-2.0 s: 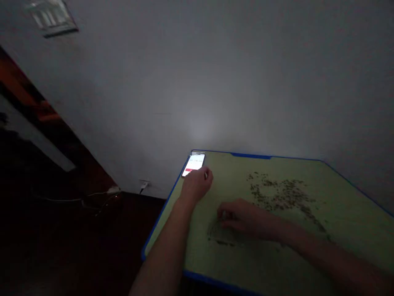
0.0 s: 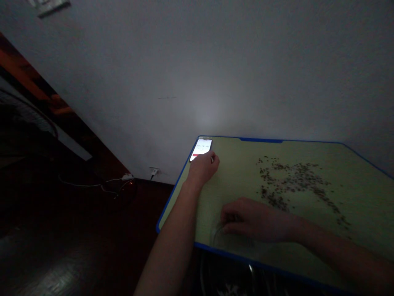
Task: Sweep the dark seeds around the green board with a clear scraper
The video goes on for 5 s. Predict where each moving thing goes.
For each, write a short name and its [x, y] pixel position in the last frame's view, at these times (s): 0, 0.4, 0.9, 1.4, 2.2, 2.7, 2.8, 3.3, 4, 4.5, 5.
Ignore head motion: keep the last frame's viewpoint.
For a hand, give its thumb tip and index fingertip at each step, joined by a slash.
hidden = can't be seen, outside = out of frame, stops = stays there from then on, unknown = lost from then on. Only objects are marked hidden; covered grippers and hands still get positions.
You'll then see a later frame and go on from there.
clear plastic scraper: [227, 238] [271, 176] [297, 237] [267, 172] [226, 157] [230, 147] [239, 149] [286, 154] [311, 174] [317, 160] [375, 167]
pile of dark seeds: [292, 182] [292, 182] [292, 182] [297, 173] [285, 174] [285, 174] [285, 174] [290, 173] [328, 186] [337, 172] [337, 172]
left hand: [216, 157]/[214, 161] [259, 169]/[262, 176] [274, 232]/[281, 230] [261, 173]/[260, 176] [219, 156]/[220, 155] [225, 146]/[225, 144] [233, 148]/[234, 146] [277, 154]/[278, 155] [300, 169]/[304, 171] [315, 155]/[308, 147] [239, 155]/[234, 158]
right hand: [226, 231]/[228, 233] [273, 177]/[282, 178] [339, 152]/[331, 158] [351, 160]/[342, 165] [350, 165]/[341, 171] [349, 167]/[345, 176] [348, 168]/[344, 176] [362, 162]/[357, 169] [367, 161]/[360, 167] [330, 161]/[318, 159] [386, 167]/[373, 164]

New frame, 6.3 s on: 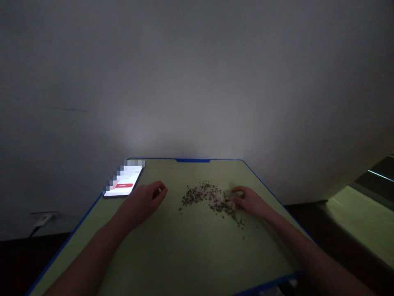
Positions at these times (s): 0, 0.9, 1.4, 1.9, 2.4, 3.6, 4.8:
clear plastic scraper: [231, 200] [271, 231] [213, 198] [214, 204] [186, 207] [199, 171] [205, 209]
pile of dark seeds: [211, 199] [203, 205] [200, 200] [195, 202] [198, 210] [201, 192] [199, 212]
left hand: [167, 190]/[165, 196] [164, 191]/[162, 195] [162, 191]/[161, 197] [162, 193]/[161, 197] [161, 193]/[160, 198] [159, 194]/[157, 199] [162, 195]/[160, 200]
right hand: [234, 198]/[232, 193] [273, 226]/[269, 219] [209, 199]/[208, 193] [210, 197]/[209, 199] [189, 206]/[189, 209] [200, 168]/[200, 170] [207, 205]/[198, 208]

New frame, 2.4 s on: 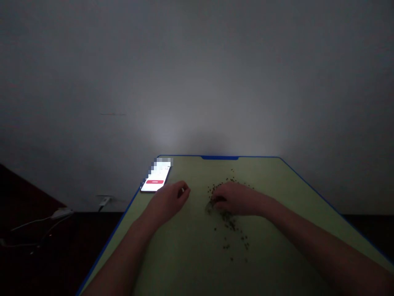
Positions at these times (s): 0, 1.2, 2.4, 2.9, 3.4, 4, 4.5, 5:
clear plastic scraper: [215, 207] [226, 168] [236, 212] [259, 213] [282, 213] [281, 259] [246, 263] [246, 258]
pile of dark seeds: [228, 213] [229, 191] [228, 213] [234, 216] [240, 219] [240, 219] [236, 222] [238, 225]
right hand: [218, 206]/[218, 209] [227, 164]/[227, 167] [238, 208]/[227, 209] unknown

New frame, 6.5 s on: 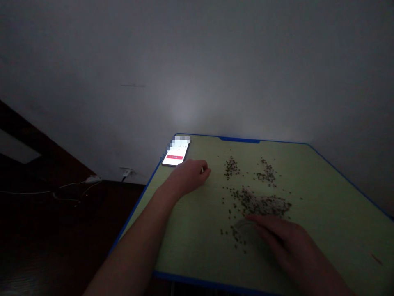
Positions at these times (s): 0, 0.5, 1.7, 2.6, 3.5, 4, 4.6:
clear plastic scraper: [249, 233] [247, 217] [247, 223] [233, 220] [227, 222] [242, 228] [258, 244]
pile of dark seeds: [257, 202] [255, 198] [251, 198] [252, 197] [253, 196] [259, 203] [261, 205]
right hand: [259, 228]/[243, 219] [255, 213]/[245, 203] [250, 215]/[239, 207] [239, 213]/[228, 207] [231, 212]/[221, 209] [245, 222]/[236, 215] [262, 233]/[250, 224]

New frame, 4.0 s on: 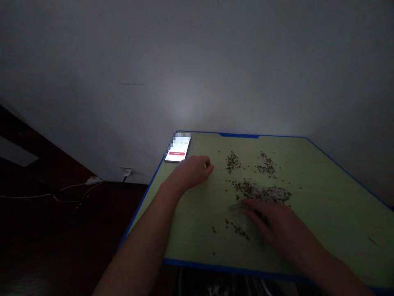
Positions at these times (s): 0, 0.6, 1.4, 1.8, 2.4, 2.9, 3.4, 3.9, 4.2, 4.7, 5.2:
clear plastic scraper: [245, 217] [261, 230] [253, 233] [252, 230] [258, 223] [241, 215] [230, 225] [223, 235] [220, 248] [219, 251] [248, 240]
right hand: [248, 210]/[239, 205] [265, 220]/[252, 213] [266, 230]/[251, 221] [262, 228]/[248, 219] [265, 217]/[255, 210] [244, 208]/[235, 202] [234, 216]/[224, 211] [222, 221]/[217, 222] [216, 233]/[213, 237] [215, 243]/[212, 249] [243, 224]/[237, 228]

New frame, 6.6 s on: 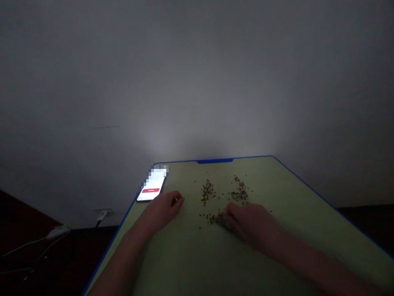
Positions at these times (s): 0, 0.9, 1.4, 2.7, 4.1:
clear plastic scraper: [231, 221] [236, 181] [205, 176] [291, 227] [231, 258]
pile of dark seeds: [224, 209] [240, 206] [227, 203] [232, 211] [229, 215]
right hand: [230, 216]/[233, 218] [236, 173]/[238, 177] [204, 172]/[206, 172] [288, 219]/[290, 225] [226, 251]/[220, 247]

